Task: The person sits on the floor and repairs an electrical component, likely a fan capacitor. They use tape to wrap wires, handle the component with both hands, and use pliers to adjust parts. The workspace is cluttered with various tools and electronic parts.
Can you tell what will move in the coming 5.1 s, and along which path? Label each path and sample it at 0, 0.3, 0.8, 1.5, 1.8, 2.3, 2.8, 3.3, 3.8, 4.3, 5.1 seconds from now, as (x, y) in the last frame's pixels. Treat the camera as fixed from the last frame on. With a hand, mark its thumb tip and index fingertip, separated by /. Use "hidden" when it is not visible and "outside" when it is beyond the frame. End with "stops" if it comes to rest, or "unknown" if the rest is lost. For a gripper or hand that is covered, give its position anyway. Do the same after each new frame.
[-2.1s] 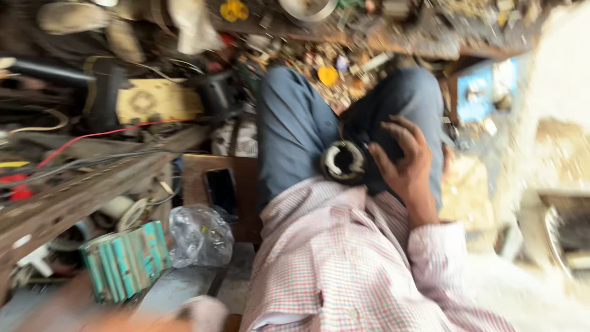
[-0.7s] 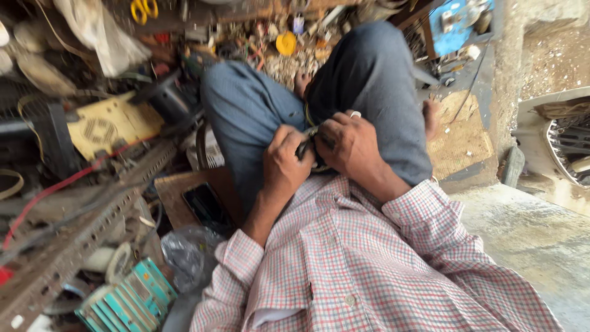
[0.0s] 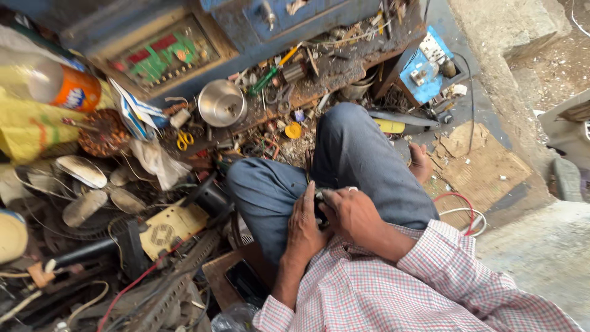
small motor stator with metal bracket and wires: (322, 208) (319, 208) (281, 197) (309, 158) (334, 153) (352, 146) (331, 160) (330, 163) (323, 166) (335, 154) (322, 160)
left hand: (336, 221)/(309, 183) (332, 219)/(297, 184) (270, 214)/(246, 187) (331, 169)/(274, 143) (357, 172)/(301, 137) (258, 184)/(270, 162) (349, 188)/(342, 172) (349, 199)/(318, 163) (337, 198)/(312, 164) (284, 203)/(271, 184) (342, 198)/(287, 166)
right hand: (323, 209)/(323, 194) (336, 222)/(338, 186) (345, 218)/(330, 184) (351, 142)/(297, 129) (363, 123)/(314, 125) (379, 126)/(332, 128) (364, 137)/(322, 141) (359, 141)/(315, 140) (347, 143)/(314, 141) (366, 133)/(319, 137) (343, 168)/(326, 127)

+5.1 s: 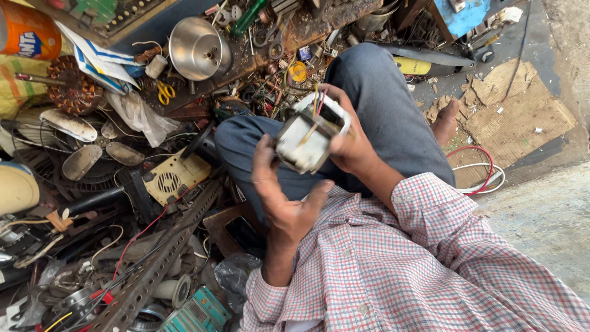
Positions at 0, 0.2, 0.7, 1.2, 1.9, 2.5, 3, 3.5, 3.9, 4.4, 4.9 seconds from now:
small motor stator with metal bracket and wires: (310, 135) (299, 156) (273, 160) (275, 161) (282, 154) (288, 153) (291, 152) (291, 153) (295, 151) stops
left hand: (328, 185)/(265, 147) (298, 193)/(253, 151) (305, 202)/(242, 166) (288, 175)/(248, 163) (304, 169)/(274, 152) (311, 167)/(281, 151) (313, 167)/(287, 150) (315, 165)/(284, 148) (316, 167)/(293, 148) stops
right hand: (333, 148)/(319, 89) (305, 191)/(301, 120) (280, 192)/(276, 119) (296, 144)/(286, 141) (289, 146)/(281, 141) (293, 143)/(285, 140) (297, 142)/(290, 139) (297, 144)/(289, 141) (300, 144)/(293, 141) stops

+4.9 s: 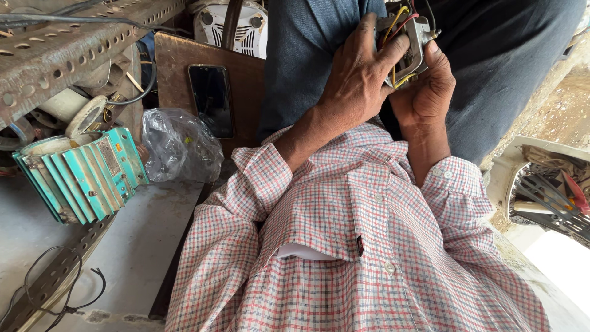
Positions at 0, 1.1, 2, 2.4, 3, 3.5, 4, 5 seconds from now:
small motor stator with metal bracket and wires: (403, 48) (405, 52) (395, 56) (389, 61) (390, 71) (385, 73) (392, 74) (397, 67)
left hand: (396, 85)/(405, 38) (399, 82)/(407, 53) (371, 62)/(384, 31) (413, 11)/outside (402, 36)/(405, 26) (393, 47)/(391, 33) (403, 47)/(403, 32) (391, 107)/(404, 78)
right hand: (437, 49)/(412, 36) (437, 53)/(412, 37) (431, 52)/(409, 38) (430, 54)/(410, 44) (410, 74)/(402, 47) (400, 77)/(396, 56) (406, 74)/(402, 54) (418, 58)/(415, 51)

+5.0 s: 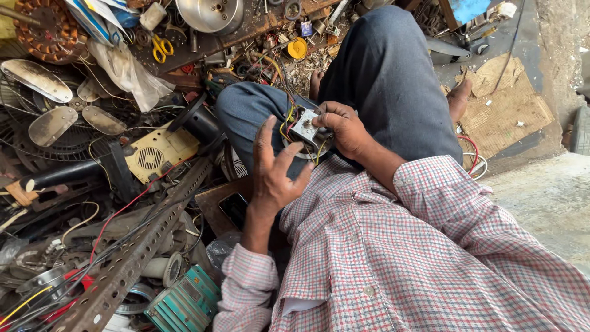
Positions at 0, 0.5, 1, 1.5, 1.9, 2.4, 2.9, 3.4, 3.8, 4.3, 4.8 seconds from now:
small motor stator with metal bracket and wires: (307, 132) (311, 133) (316, 138) (319, 139) (322, 137) (320, 131) (318, 132) (317, 135) (300, 127) (295, 121) (295, 119)
left hand: (311, 162)/(299, 143) (334, 164)/(311, 137) (336, 182)/(319, 148) (338, 173)/(330, 139) (331, 165)/(329, 133) (333, 154)/(332, 126) (332, 158)/(323, 128) (339, 166)/(320, 132) (312, 154)/(303, 127) (311, 142)/(311, 130) (321, 145)/(319, 142)
right hand: (315, 118)/(311, 115) (321, 122)/(316, 119) (333, 133)/(327, 139) (337, 133)/(329, 138) (339, 128)/(329, 128) (336, 128)/(329, 121) (336, 142)/(326, 121) (340, 143)/(324, 121) (325, 141)/(318, 115) (321, 132)/(316, 118) (322, 133)/(316, 116)

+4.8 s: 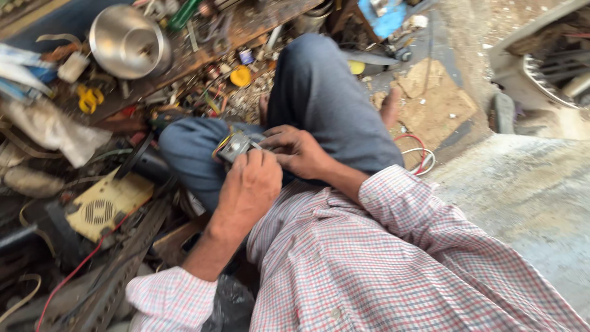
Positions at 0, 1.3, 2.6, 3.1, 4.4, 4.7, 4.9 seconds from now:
small motor stator with metal bracket and wires: (240, 150) (250, 152) (254, 158) (255, 162) (249, 158) stops
left hand: (268, 173)/(266, 170) (258, 169)/(245, 122) (262, 175)/(249, 129) (259, 180)/(245, 136) (277, 180)/(249, 153) (274, 174)/(245, 148) (272, 171)/(243, 147)
right hand: (270, 158)/(261, 143) (263, 147)/(258, 137) (269, 153)/(256, 146) (262, 167)/(255, 139) (272, 168)/(251, 151) (271, 169)/(247, 147) (271, 169)/(245, 147)

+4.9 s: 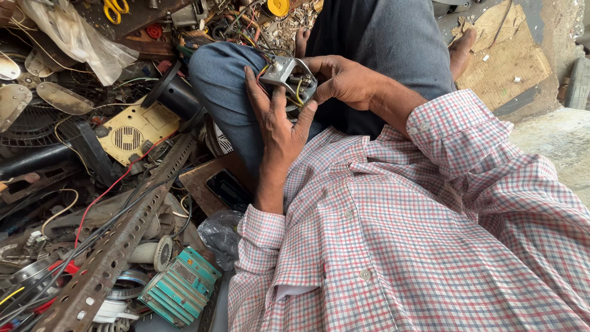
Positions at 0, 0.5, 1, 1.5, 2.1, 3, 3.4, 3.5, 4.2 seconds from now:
small motor stator with metal bracket and wires: (289, 83) (293, 86) (298, 86) (307, 91) (307, 92) (304, 103) stops
left hand: (315, 106)/(284, 75) (325, 117)/(287, 83) (336, 121)/(295, 75) (337, 123)/(310, 81) (318, 124)/(308, 88) (311, 127)/(308, 95) stops
right hand: (314, 104)/(286, 75) (325, 95)/(302, 72) (329, 98)/(304, 76) (327, 89)/(312, 74) (323, 88)/(325, 76) (322, 99)/(320, 85) (324, 84)/(323, 83) (323, 82)/(324, 83) (320, 91)/(322, 76)

